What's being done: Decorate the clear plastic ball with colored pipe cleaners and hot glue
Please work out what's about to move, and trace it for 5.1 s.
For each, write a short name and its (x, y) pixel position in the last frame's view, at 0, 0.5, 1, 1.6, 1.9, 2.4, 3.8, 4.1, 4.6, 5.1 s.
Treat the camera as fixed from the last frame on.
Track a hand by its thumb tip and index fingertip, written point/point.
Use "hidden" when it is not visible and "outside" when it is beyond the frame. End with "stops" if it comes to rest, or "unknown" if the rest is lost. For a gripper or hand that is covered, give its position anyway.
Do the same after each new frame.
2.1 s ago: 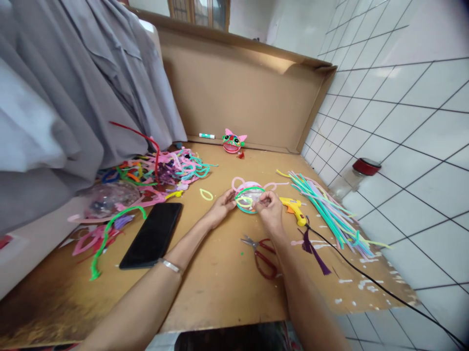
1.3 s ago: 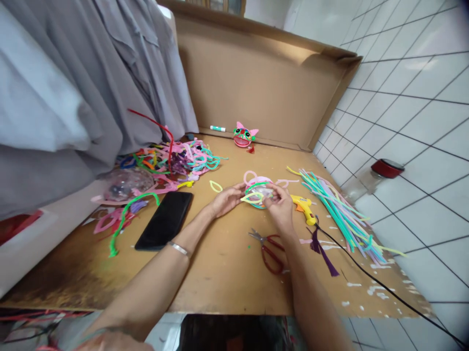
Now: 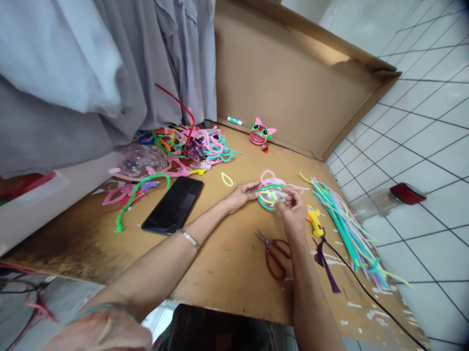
left hand: (263, 196)/(266, 184) (264, 196)/(264, 185) (263, 196)/(264, 185) (262, 196)/(263, 186) (262, 196)/(262, 185) (263, 197)/(262, 186) (262, 194)/(254, 192) (263, 194)/(256, 192) stops

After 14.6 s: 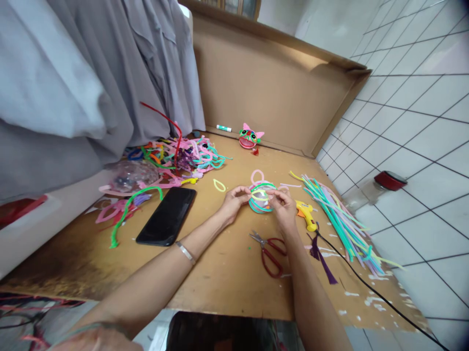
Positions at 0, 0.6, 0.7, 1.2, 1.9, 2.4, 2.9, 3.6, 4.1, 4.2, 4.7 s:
left hand: (254, 197)/(247, 195) (255, 195)/(252, 193) (256, 195)/(253, 193) (255, 194)/(253, 193) (255, 194)/(252, 193) (255, 195)/(249, 193) (254, 195)/(251, 193) (258, 196)/(252, 195) (265, 199)/(250, 196) stops

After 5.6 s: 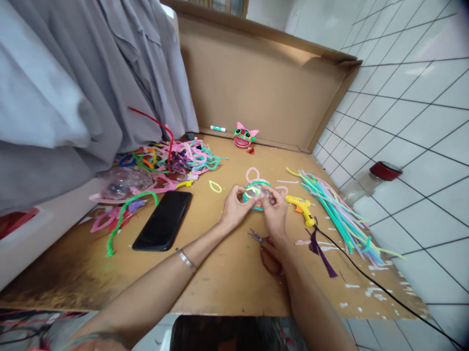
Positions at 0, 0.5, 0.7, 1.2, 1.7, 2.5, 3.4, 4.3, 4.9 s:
left hand: (260, 197)/(246, 194) (253, 192)/(247, 196) (253, 193)/(244, 196) (253, 194)/(242, 202) (239, 185)/(243, 190) (248, 191)/(246, 195) (247, 190)/(242, 190) (247, 190)/(244, 190) (245, 194)/(250, 192)

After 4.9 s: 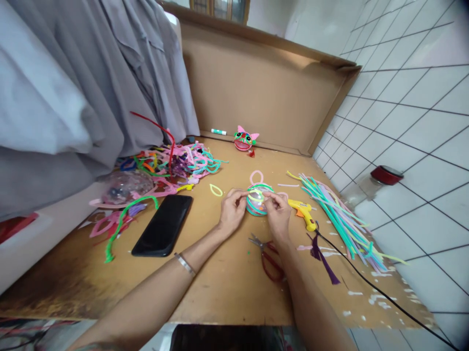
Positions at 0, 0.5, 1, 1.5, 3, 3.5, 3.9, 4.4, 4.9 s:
left hand: (246, 198)/(251, 197) (254, 196)/(249, 198) (258, 196)/(249, 196) (263, 195)/(247, 194) (263, 194)/(250, 189) (257, 195)/(245, 189) stops

